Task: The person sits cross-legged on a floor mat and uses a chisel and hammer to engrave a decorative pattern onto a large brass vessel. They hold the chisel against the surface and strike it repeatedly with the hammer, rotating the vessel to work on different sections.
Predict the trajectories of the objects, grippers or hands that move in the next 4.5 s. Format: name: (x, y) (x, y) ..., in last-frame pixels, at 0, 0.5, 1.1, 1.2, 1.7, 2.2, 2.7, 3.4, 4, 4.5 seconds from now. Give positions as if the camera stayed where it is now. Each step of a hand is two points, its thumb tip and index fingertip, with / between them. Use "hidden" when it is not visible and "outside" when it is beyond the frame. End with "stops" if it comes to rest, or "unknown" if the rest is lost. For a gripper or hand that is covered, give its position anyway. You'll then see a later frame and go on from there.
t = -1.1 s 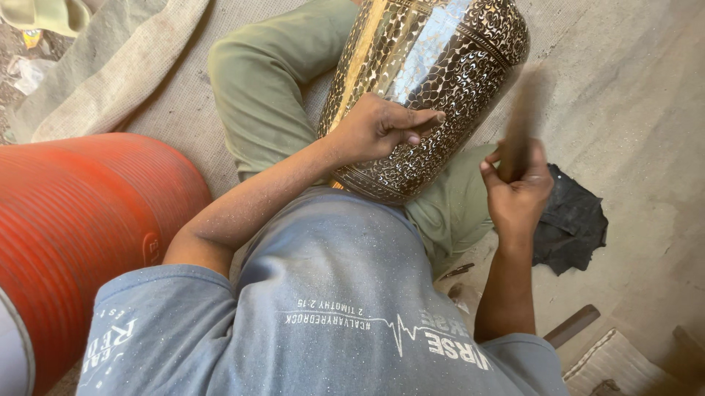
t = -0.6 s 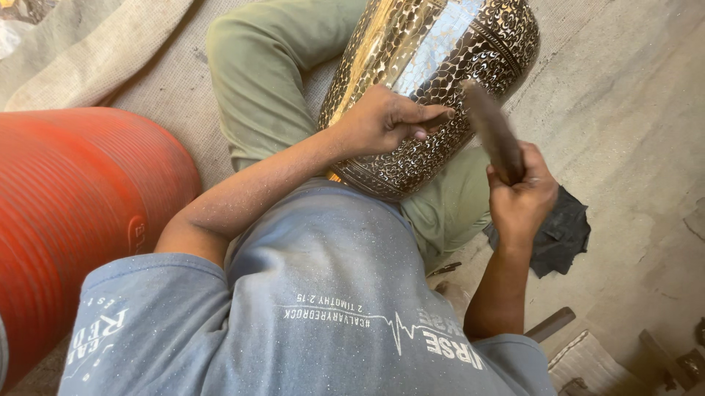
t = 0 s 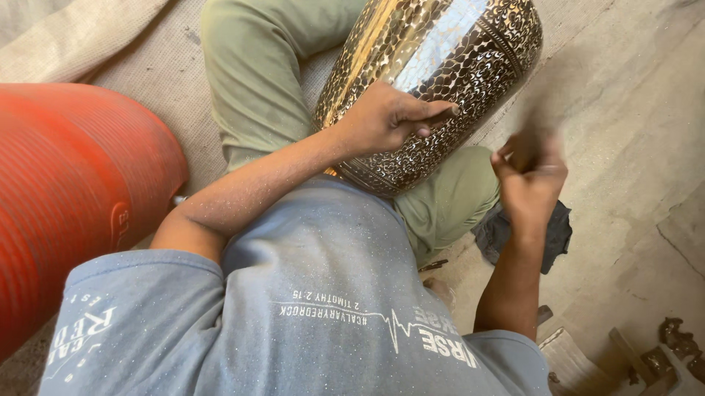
wooden mallet stick: (540, 116) (508, 126) (488, 128) (543, 125) (489, 132) (549, 135) (498, 127) (576, 117) (498, 117) (547, 141)
small metal chisel: (441, 116) (446, 114) (442, 116) (443, 115) (441, 116) (444, 115) (444, 113) (447, 102) (460, 108) (467, 113)
left hand: (431, 128)/(454, 109) (435, 120)/(462, 108) (433, 121)/(458, 108) (433, 124)/(458, 109) (432, 129)/(457, 108) (430, 133)/(457, 108) (430, 129)/(457, 105) (432, 113)/(457, 93) (447, 121)/(477, 97) (456, 130)/(486, 108)
right hand: (503, 153)/(507, 144) (500, 150)/(510, 127) (496, 160)/(505, 143) (490, 159)/(507, 142) (489, 166)/(509, 140) (482, 167)/(506, 142) (482, 164)/(503, 142) (505, 138)/(530, 120) (492, 157)/(521, 142) (528, 155)/(555, 134)

